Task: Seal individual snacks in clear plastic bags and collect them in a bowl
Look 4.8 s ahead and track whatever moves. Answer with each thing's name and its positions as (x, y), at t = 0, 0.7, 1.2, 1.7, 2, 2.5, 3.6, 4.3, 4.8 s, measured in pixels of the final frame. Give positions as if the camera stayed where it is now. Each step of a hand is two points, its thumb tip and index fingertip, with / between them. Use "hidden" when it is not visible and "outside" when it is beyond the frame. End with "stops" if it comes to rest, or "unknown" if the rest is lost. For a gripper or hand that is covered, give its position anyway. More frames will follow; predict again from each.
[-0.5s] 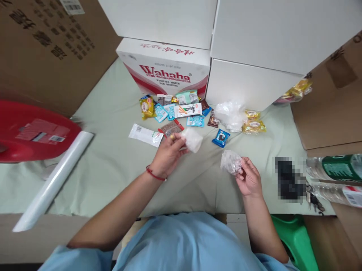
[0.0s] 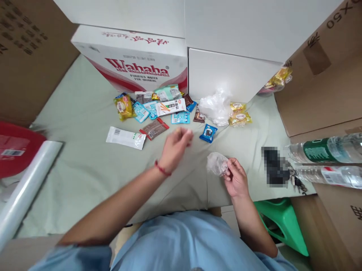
clear plastic wrap sheet: (217, 163) (190, 172) (170, 172) (175, 167) (171, 174) (184, 173) (178, 172) (169, 182) (165, 176)
left hand: (193, 130)/(190, 137) (180, 188)/(180, 172) (163, 176)/(162, 179) (158, 170)/(154, 174) (171, 174)/(170, 176) (165, 174)/(164, 175) (163, 169)/(169, 175) (134, 168)/(128, 168) (187, 208)/(178, 192)
right hand: (228, 162)/(229, 165) (200, 166)/(205, 166) (183, 169)/(187, 161) (183, 172)/(180, 171) (175, 184)/(170, 180) (194, 162)/(196, 163) (175, 176)/(178, 179) (202, 166)/(209, 167) (182, 179)/(193, 171)

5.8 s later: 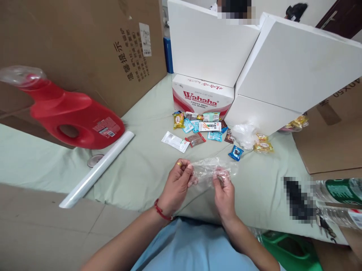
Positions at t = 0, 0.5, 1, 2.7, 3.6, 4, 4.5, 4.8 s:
clear plastic wrap sheet: (210, 170) (198, 178) (197, 188) (197, 187) (197, 187) (197, 184) (199, 169) (201, 170)
yellow snack packet: (179, 120) (179, 120) (179, 120) hidden (197, 174) stops
left hand: (192, 161)/(189, 167) (172, 166)/(173, 172) (179, 168)/(176, 176) (182, 177)/(184, 165) (175, 179)/(177, 164) (168, 212)/(178, 201) (177, 161)/(176, 163) (169, 168)/(173, 163)

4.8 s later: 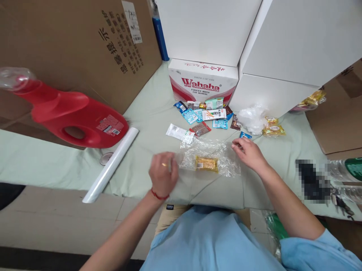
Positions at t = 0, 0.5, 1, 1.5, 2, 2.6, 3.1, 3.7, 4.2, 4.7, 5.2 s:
clear plastic wrap sheet: (208, 159) (199, 159) (206, 164) (209, 164) (212, 161) (197, 156) (205, 157) (272, 140) (275, 138) stops
yellow snack packet: (206, 163) (206, 163) (204, 164) (204, 163) (206, 159) (197, 156) (205, 157) (272, 140) (275, 138) stops
left hand: (176, 160)/(179, 154) (201, 170)/(206, 164) (173, 153)/(176, 153) (195, 164)/(195, 161) (208, 172)/(211, 169) (201, 177)/(208, 174) (171, 178)/(171, 178) (167, 175)/(168, 175) (170, 174)/(169, 163) (169, 174)/(170, 165) (166, 176)/(166, 171)
right hand: (230, 147)/(229, 144) (207, 158)/(201, 155) (207, 172)/(198, 169) (207, 173)/(198, 169) (226, 163)/(226, 157) (197, 156)/(198, 156) (204, 162)/(203, 156) (282, 141)/(281, 140) (287, 133)/(284, 134) (248, 123)/(251, 120) (251, 126)/(254, 128)

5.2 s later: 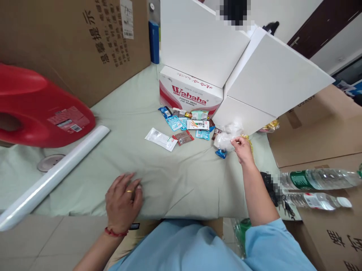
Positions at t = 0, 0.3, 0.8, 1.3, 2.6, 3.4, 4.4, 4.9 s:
clear plastic wrap sheet: (227, 140) (231, 169) (188, 187) (174, 192) (195, 180) (185, 188) (193, 176) (193, 175)
crumpled plastic wrap wad: (221, 142) (201, 155) (201, 155) (206, 153) (204, 163) (205, 159) (216, 147) (216, 147)
crumpled plastic wrap wad: (225, 138) (217, 147) (217, 147) (213, 146) (224, 139) stops
left hand: (140, 186)/(141, 180) (160, 188)/(161, 183) (194, 187)/(191, 188) (175, 193)/(174, 192) (199, 189)/(192, 181) (177, 181)/(172, 185) (165, 172)/(161, 178) (164, 174)/(164, 176)
right hand: (231, 139)/(233, 142) (232, 165)/(231, 164) (208, 169)/(208, 165) (211, 153)/(210, 148) (199, 179)/(199, 180) (211, 159)/(210, 154) (221, 176)/(221, 178) (221, 174)/(221, 174)

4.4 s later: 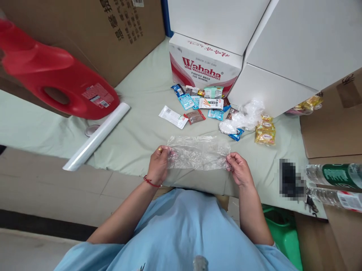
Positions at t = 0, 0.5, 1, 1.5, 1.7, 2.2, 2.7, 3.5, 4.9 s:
clear plastic wrap sheet: (199, 153) (200, 153) (196, 156) (191, 157) (187, 157) (185, 167) (192, 167) (189, 164) (189, 164)
dark snack packet with white edges: (192, 90) (192, 90) (192, 90) (192, 90) (192, 90) (192, 90) (192, 90) (192, 90) (184, 86)
left hand: (171, 146)/(169, 151) (171, 148)/(173, 151) (172, 153)/(175, 155) (176, 146)/(172, 151) (166, 141)/(164, 145) (146, 165)/(147, 153) (177, 142)/(177, 144) (173, 151)/(177, 142) (173, 151)/(177, 142)
right hand: (227, 156)/(228, 159) (229, 155)/(230, 155) (192, 149)/(190, 145) (192, 155)/(187, 156) (204, 173)/(198, 172) (225, 172)/(227, 165) (218, 155)/(216, 151) (200, 112)/(201, 114) (186, 93)/(188, 90)

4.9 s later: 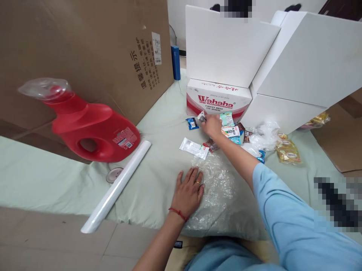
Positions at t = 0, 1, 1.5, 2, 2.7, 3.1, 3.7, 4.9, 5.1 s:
clear plastic wrap sheet: (215, 194) (215, 194) (215, 194) (215, 194) (215, 194) (215, 194) (215, 194) (228, 179) (226, 179)
dark snack packet with white edges: (202, 117) (219, 188) stops
light blue biscuit packet: hidden hidden (223, 150) (215, 181) (213, 183) (218, 187) (227, 189) stops
left hand: (202, 185)/(204, 174) (202, 185)/(204, 173) (203, 185)/(205, 173) (203, 185)/(205, 173) (203, 185)/(204, 173) (204, 185)/(205, 172) (185, 210)/(201, 195) (189, 197)/(195, 192) (224, 201)/(221, 184)
right hand: (204, 123)/(205, 120) (205, 129)/(207, 128) (221, 140)/(219, 143) (211, 191)/(206, 173) (211, 197)/(207, 179) (214, 199)/(210, 184) (252, 253)/(245, 226) (226, 165)/(227, 152) (222, 163)/(222, 155)

